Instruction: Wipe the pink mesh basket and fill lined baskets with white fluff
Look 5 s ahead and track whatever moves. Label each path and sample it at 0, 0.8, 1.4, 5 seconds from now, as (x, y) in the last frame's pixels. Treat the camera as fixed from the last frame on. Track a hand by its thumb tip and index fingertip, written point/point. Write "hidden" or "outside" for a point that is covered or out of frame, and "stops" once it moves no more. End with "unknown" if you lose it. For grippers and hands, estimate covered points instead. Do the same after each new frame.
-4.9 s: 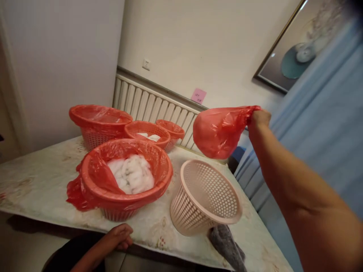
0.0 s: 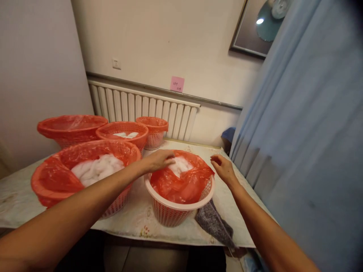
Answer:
red plastic bag with white fluff: (181, 178) (182, 178) (2, 152) (2, 152)
pink mesh basket: (92, 181) (92, 181) (92, 181) (87, 188)
right hand: (210, 163)/(208, 160) (206, 215)/(203, 217) (205, 217)/(206, 202) (75, 209)/(70, 193)

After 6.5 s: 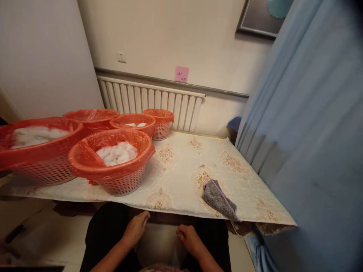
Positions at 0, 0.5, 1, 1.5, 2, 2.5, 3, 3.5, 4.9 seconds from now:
pink mesh basket: (115, 167) (115, 167) (115, 167) (115, 167) (115, 167) (115, 167) (115, 167) (115, 167) (140, 169)
red plastic bag with white fluff: (113, 153) (113, 153) (113, 153) (113, 153) (113, 153) (113, 153) (113, 153) (113, 153) (142, 157)
left hand: (147, 217)/(150, 221) (170, 162)/(172, 174) (169, 161)/(170, 175) (168, 163)/(170, 177) (167, 165)/(169, 178) (166, 165)/(168, 178) (166, 166)/(168, 179) (165, 167)/(167, 180) (111, 168)/(108, 167)
right hand: (181, 236)/(176, 236) (198, 166)/(195, 179) (198, 166)/(193, 179) (196, 168)/(191, 180) (195, 169)/(191, 181) (194, 170)/(190, 182) (193, 171)/(189, 183) (191, 171)/(188, 184) (170, 158)/(169, 155)

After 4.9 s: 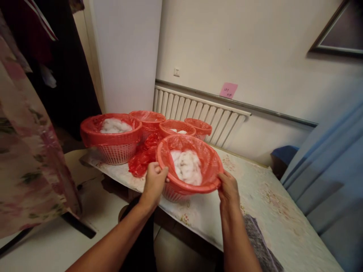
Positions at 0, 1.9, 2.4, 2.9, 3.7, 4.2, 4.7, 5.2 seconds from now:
pink mesh basket: (185, 175) hidden hidden (213, 192) (209, 190) (210, 192) stops
red plastic bag with white fluff: (188, 164) hidden hidden (216, 187) (212, 181) (212, 180) (214, 181) (216, 179)
crumpled bunch of red plastic bags: (143, 157) (152, 152) (150, 150) (148, 150) (153, 152) stops
left hand: (167, 167)/(163, 166) (146, 159)/(136, 154) (162, 164)/(167, 159) (159, 164)/(161, 159) (187, 183)/(185, 186) (188, 188)/(188, 186) (191, 188)/(191, 185) (198, 178)/(193, 180)

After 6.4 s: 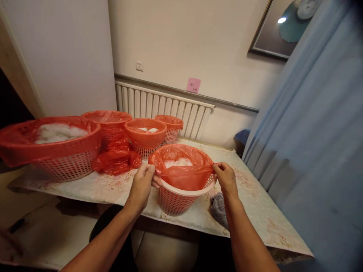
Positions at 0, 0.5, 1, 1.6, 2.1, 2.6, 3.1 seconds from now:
left hand: (156, 166)/(155, 172) (150, 162)/(153, 162) (154, 156)/(153, 154) (154, 146)/(151, 151) unknown

